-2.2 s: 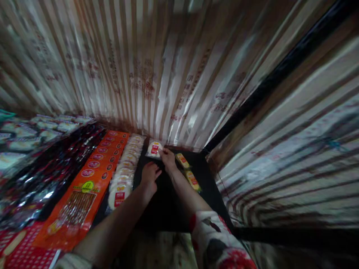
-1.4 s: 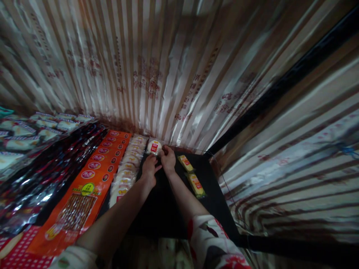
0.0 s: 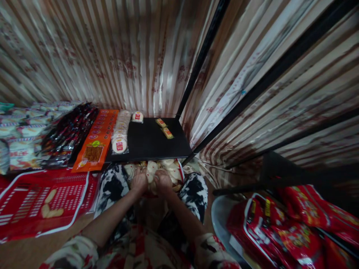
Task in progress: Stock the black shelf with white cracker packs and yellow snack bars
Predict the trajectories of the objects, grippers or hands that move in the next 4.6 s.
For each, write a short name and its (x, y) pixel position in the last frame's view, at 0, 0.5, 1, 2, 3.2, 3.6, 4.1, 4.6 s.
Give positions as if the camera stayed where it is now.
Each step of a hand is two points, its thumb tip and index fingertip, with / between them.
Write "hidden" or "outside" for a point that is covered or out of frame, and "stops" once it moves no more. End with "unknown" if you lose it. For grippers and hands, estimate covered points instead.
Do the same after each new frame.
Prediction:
white cracker pack with red label: hidden hidden hidden (148, 158) (142, 122) (139, 119) stops
left hand: (145, 177)/(146, 170) (155, 178)/(158, 172) (155, 178)/(156, 179) (145, 149)/(144, 145) (143, 131)/(143, 126) (142, 126)/(141, 123) stops
right hand: (156, 178)/(154, 177) (157, 177)/(155, 175) (166, 181)/(162, 180) (150, 158)/(153, 159) (146, 125)/(146, 126) (143, 122)/(143, 121) (142, 121)/(144, 120) (144, 121)/(146, 119)

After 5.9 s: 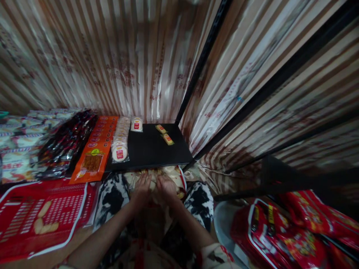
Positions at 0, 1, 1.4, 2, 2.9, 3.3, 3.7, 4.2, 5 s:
white cracker pack with red label: hidden (148, 170) (145, 159) (141, 136) (137, 128) stops
left hand: (147, 190)/(151, 176) (144, 170)/(141, 171) (141, 161)/(138, 162) (143, 146)/(142, 140) (139, 135)/(139, 131) (139, 136)/(140, 132) (144, 149)/(146, 148) (143, 194)/(147, 186) (148, 193)/(151, 180)
right hand: (159, 180)/(158, 183) (154, 168)/(156, 167) (148, 160)/(150, 155) (144, 136)/(145, 136) (142, 129)/(143, 127) (141, 129)/(144, 127) (151, 144)/(151, 140) (153, 190)/(149, 183) (159, 187)/(158, 188)

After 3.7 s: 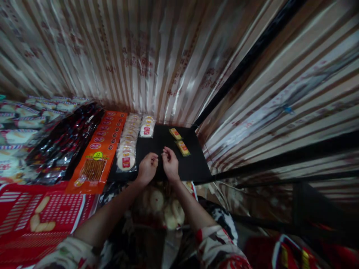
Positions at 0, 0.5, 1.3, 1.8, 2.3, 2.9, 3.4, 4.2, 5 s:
white cracker pack with red label: hidden hidden (162, 207) (168, 199) (158, 186) (154, 177) (157, 161) (147, 137) (147, 134)
left hand: (155, 160)/(157, 158) (149, 214)/(154, 204) (156, 217)/(160, 199) (158, 200)/(155, 190) (149, 185)/(146, 184) (151, 186)/(146, 187) (155, 180)/(154, 180) (147, 144)/(148, 139) (147, 142)/(149, 139)
right hand: (164, 154)/(164, 149) (160, 210)/(157, 200) (169, 209)/(167, 209) (174, 211)/(172, 207) (166, 201)/(162, 195) (161, 186)/(160, 184) (162, 162)/(163, 159) (152, 137)/(152, 134) (152, 138)/(155, 132)

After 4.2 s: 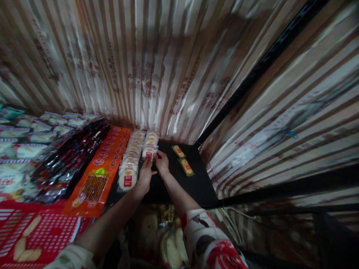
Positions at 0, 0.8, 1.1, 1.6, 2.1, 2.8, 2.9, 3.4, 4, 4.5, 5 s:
white cracker pack with red label: hidden hidden hidden hidden hidden (154, 242) (156, 240) (160, 232) (153, 229) (151, 210) (152, 172)
left hand: (150, 162)/(150, 156) (150, 159)/(151, 156) (153, 179)/(157, 177) (141, 247)/(144, 230) (145, 248)/(152, 238) (146, 257)/(154, 244) (148, 257)/(155, 239) (152, 242)/(148, 223) (143, 228)/(142, 209) (143, 204)/(148, 188) (150, 184)/(151, 170)
right hand: (155, 154)/(155, 151) (155, 155)/(158, 149) (164, 176)/(164, 170) (152, 243)/(150, 226) (156, 237)/(153, 229) (161, 236)/(157, 236) (163, 239)/(161, 237) (169, 238)/(170, 240) (164, 235)/(168, 223) (158, 213)/(156, 206) (156, 175)/(156, 173)

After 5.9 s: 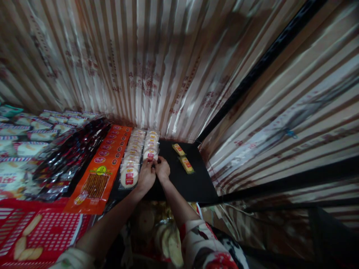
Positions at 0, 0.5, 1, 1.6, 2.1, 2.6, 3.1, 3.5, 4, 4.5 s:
white cracker pack with red label: hidden hidden hidden (146, 219) (152, 230) (156, 232) (156, 225) (155, 205) (153, 172) (148, 163)
left hand: (152, 168)/(153, 162) (151, 170)/(153, 161) (153, 194)/(161, 190) (143, 232)/(148, 217) (147, 242)/(152, 221) (153, 230)/(153, 221) (155, 224)/(151, 218) (150, 199)/(149, 194) (152, 187)/(151, 174) (150, 180)/(151, 168)
right hand: (154, 160)/(156, 158) (153, 159)/(156, 155) (162, 174)/(162, 169) (155, 232)/(149, 218) (159, 232)/(155, 223) (162, 232)/(160, 221) (164, 224)/(161, 217) (163, 207)/(162, 203) (159, 172)/(158, 172) (155, 164)/(154, 164)

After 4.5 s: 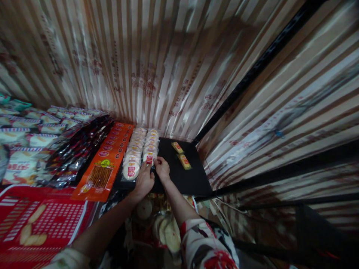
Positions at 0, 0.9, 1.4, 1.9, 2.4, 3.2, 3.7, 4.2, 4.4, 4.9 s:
white cracker pack with red label: hidden hidden (145, 206) (144, 209) (149, 215) (151, 213) (148, 208) (153, 178) (154, 170) (149, 165)
left hand: (151, 174)/(151, 163) (151, 192)/(157, 187) (144, 221)/(146, 208) (147, 219)/(144, 207) (149, 220)/(147, 206) (141, 209)/(148, 204) (144, 212)/(143, 208) (149, 187)/(146, 173) (151, 186)/(152, 173) (149, 178)/(149, 169)
right hand: (155, 160)/(154, 160) (160, 170)/(159, 167) (154, 214)/(150, 205) unknown

